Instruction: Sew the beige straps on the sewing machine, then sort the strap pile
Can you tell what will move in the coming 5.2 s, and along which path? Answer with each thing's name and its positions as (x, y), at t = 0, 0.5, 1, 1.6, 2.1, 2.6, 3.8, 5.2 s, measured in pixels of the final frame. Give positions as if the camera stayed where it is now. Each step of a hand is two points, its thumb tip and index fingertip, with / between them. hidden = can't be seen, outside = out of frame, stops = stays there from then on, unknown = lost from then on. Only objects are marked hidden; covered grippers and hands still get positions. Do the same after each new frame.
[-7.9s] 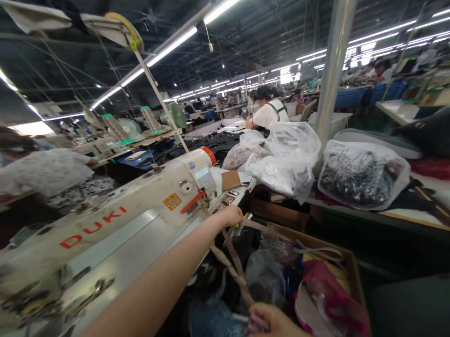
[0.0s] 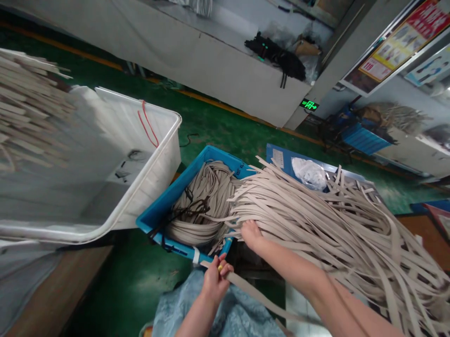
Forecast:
bundle of beige straps: (247, 286) (243, 282) (252, 289) (249, 278) (246, 282) (255, 288) (248, 289) (245, 282)
small yellow tool: hidden hidden (230, 270) (232, 253) (237, 255) (245, 263) (237, 265) (234, 254)
right hand: (235, 238)/(236, 229) (277, 293)/(268, 289) unknown

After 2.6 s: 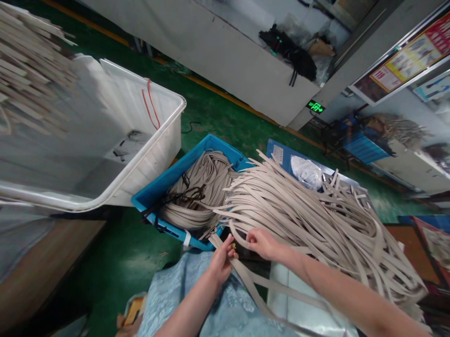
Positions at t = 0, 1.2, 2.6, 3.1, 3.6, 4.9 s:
bundle of beige straps: (240, 270) (234, 270) (231, 263) (229, 264) (235, 277) (231, 276)
small yellow tool: (233, 246) (225, 247) (223, 237) (224, 244) (224, 252) (223, 249)
left hand: (234, 237)/(233, 238) (219, 243)/(221, 242) (217, 233)/(218, 238) (218, 232)/(217, 237) (220, 239)/(221, 247) (221, 240)/(220, 247)

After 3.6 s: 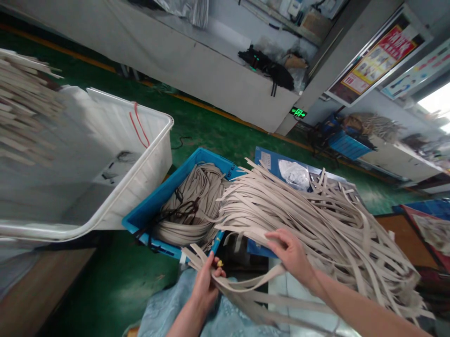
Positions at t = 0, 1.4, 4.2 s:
right hand: (267, 245)/(263, 242) (239, 230)/(236, 233) (253, 234)/(250, 229)

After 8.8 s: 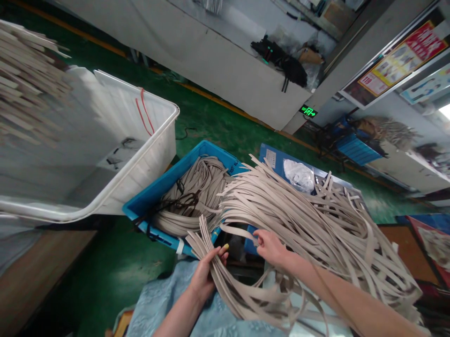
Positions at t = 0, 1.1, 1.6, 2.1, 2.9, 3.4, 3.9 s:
bundle of beige straps: (229, 286) (233, 276) (228, 273) (227, 283) (230, 279) (231, 270) (229, 278)
small yellow tool: (226, 247) (227, 249) (229, 246) (217, 253) (223, 243) (224, 240) (219, 249)
left hand: (222, 249)/(221, 250) (224, 244)/(224, 241) (222, 245)/(224, 245) (217, 246)/(216, 251) (221, 242)/(218, 245) (223, 239)/(223, 238) (217, 246)/(214, 246)

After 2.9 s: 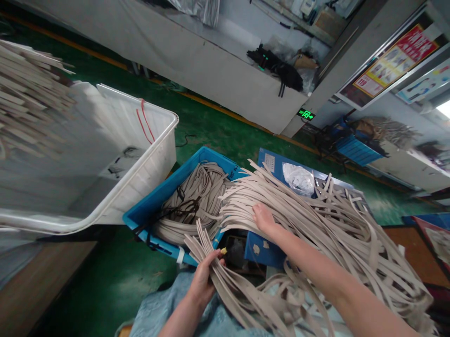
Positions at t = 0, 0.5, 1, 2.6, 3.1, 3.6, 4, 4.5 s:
bundle of beige straps: (231, 288) (231, 279) (230, 287) (234, 279) (230, 285) stops
small yellow tool: (223, 251) (224, 247) (219, 257) (231, 242) (225, 252) hidden hidden hidden
left hand: (220, 250)/(218, 253) (223, 246)/(223, 245) (217, 254)/(214, 254) (224, 245)/(225, 243) (221, 251)/(220, 251) unknown
right hand: (254, 216)/(252, 215) (232, 262)/(227, 265) (229, 238)/(229, 228) (250, 279)/(246, 277) (241, 222)/(243, 216) (239, 273)/(231, 272) (240, 261)/(234, 270) (245, 250)/(240, 248)

